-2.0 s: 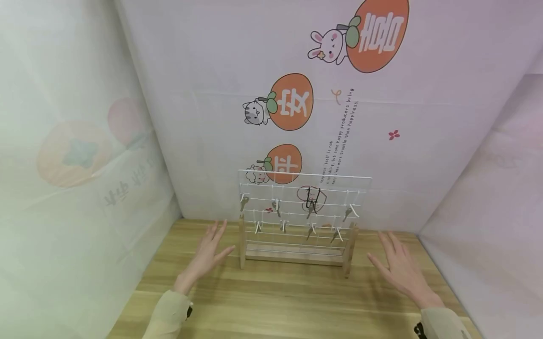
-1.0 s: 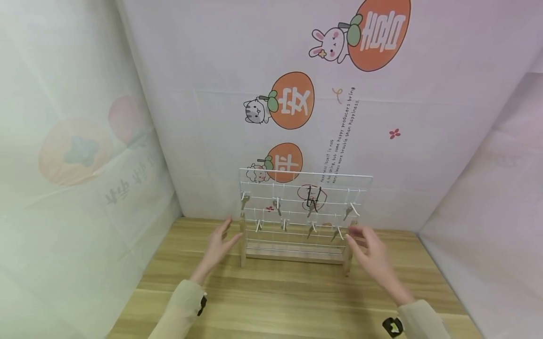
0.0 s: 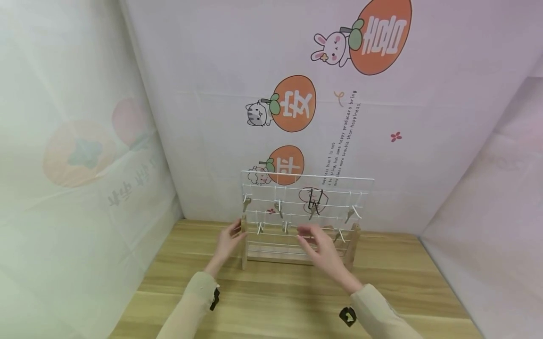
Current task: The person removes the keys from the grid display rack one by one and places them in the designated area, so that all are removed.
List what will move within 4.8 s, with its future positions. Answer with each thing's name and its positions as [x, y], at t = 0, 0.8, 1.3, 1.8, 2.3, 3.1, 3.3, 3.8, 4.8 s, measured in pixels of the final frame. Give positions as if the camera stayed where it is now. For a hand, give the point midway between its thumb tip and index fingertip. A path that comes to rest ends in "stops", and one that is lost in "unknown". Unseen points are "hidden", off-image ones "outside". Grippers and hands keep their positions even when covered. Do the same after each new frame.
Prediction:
right hand: [303, 234] [275, 225] [264, 220] [257, 215] [254, 206] stops

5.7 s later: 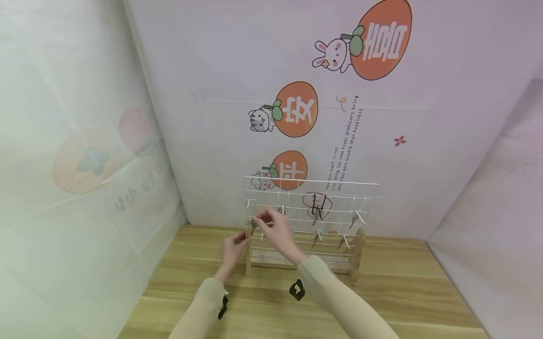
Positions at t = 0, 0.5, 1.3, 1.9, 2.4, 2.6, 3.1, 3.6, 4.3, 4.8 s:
silver key with ring: [253, 226] [257, 234] [267, 254] [271, 276] [270, 288] [269, 289] [270, 293] [268, 296] stops
right hand: [261, 219] [263, 228] [273, 250] [276, 271] [276, 279] [275, 283] [276, 286] [274, 288] stops

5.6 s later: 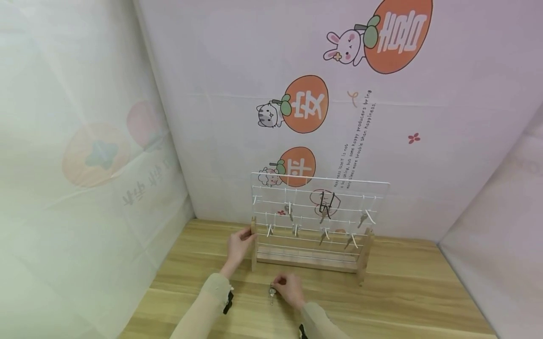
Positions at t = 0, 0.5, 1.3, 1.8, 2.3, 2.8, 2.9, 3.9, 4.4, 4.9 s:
right hand: [279, 286] [279, 285] [280, 287] [280, 282] [282, 273] [286, 256] [288, 250] [297, 217] [297, 212] [295, 211]

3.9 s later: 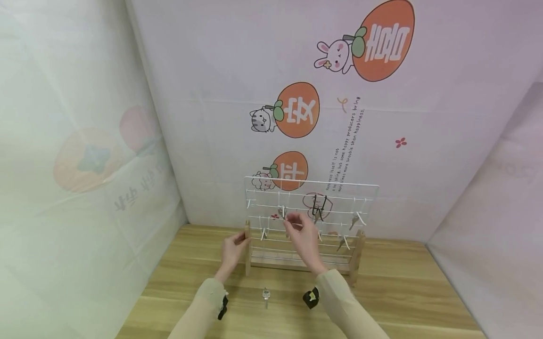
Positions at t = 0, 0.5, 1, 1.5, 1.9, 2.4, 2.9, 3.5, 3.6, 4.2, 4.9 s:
silver key with ring: [281, 213] [281, 213] [281, 215] [281, 216] [281, 217] [281, 219] [281, 222] [282, 223] [282, 223] [284, 224] [285, 234]

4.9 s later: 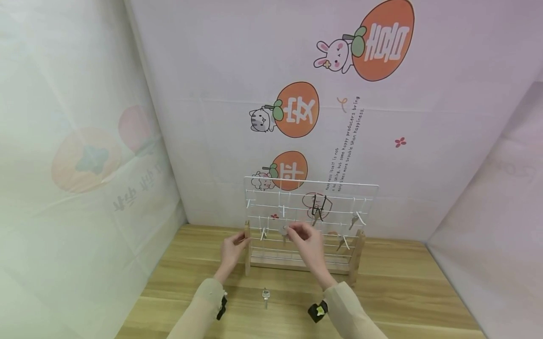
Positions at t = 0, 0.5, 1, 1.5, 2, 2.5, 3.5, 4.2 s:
silver key with ring: [284, 234] [284, 251] [282, 271] [279, 283] [278, 290] [275, 294] stops
right hand: [293, 229] [293, 247] [291, 268] [288, 280] [287, 285] [285, 289] stops

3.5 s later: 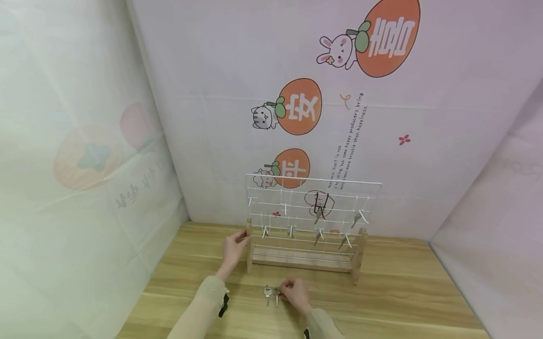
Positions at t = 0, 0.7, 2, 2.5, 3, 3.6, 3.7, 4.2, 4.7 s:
right hand: [285, 289] [286, 290] [292, 282] [298, 263] [318, 240] [332, 219] [331, 217] [328, 212] [328, 212]

